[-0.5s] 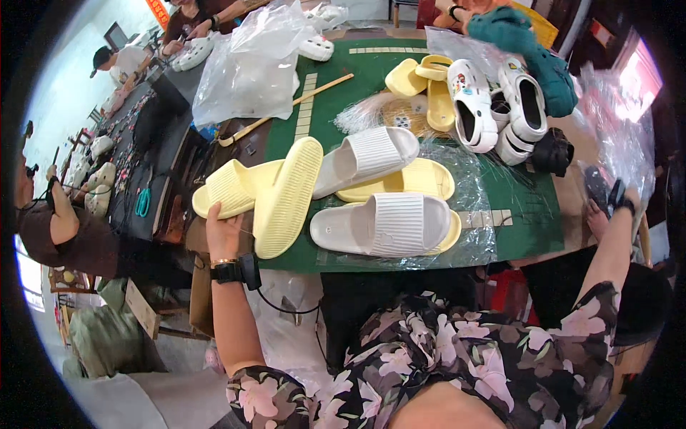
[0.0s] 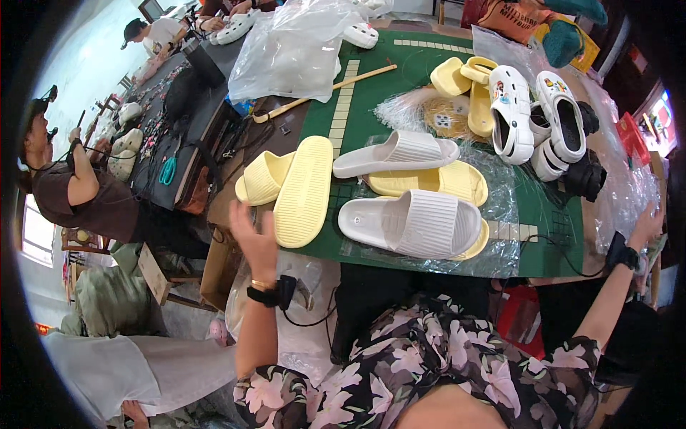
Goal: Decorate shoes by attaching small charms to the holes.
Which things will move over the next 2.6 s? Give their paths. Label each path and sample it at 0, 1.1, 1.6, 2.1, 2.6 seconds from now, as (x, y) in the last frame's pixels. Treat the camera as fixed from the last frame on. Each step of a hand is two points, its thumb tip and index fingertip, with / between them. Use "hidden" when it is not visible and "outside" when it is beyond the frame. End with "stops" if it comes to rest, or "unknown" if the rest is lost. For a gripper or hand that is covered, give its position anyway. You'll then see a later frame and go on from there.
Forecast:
pair of yellow slides: (289, 187) (270, 179) (274, 179) (264, 199) (285, 195)
left hand: (272, 219)/(249, 202) (266, 196)/(279, 184) (267, 205)/(266, 178) (265, 211)/(261, 189) (279, 191)/(278, 186)
right hand: (647, 200)/(655, 199) (429, 214)/(420, 190) (427, 214)/(435, 185) (430, 215)/(412, 197) (446, 173)/(440, 172)

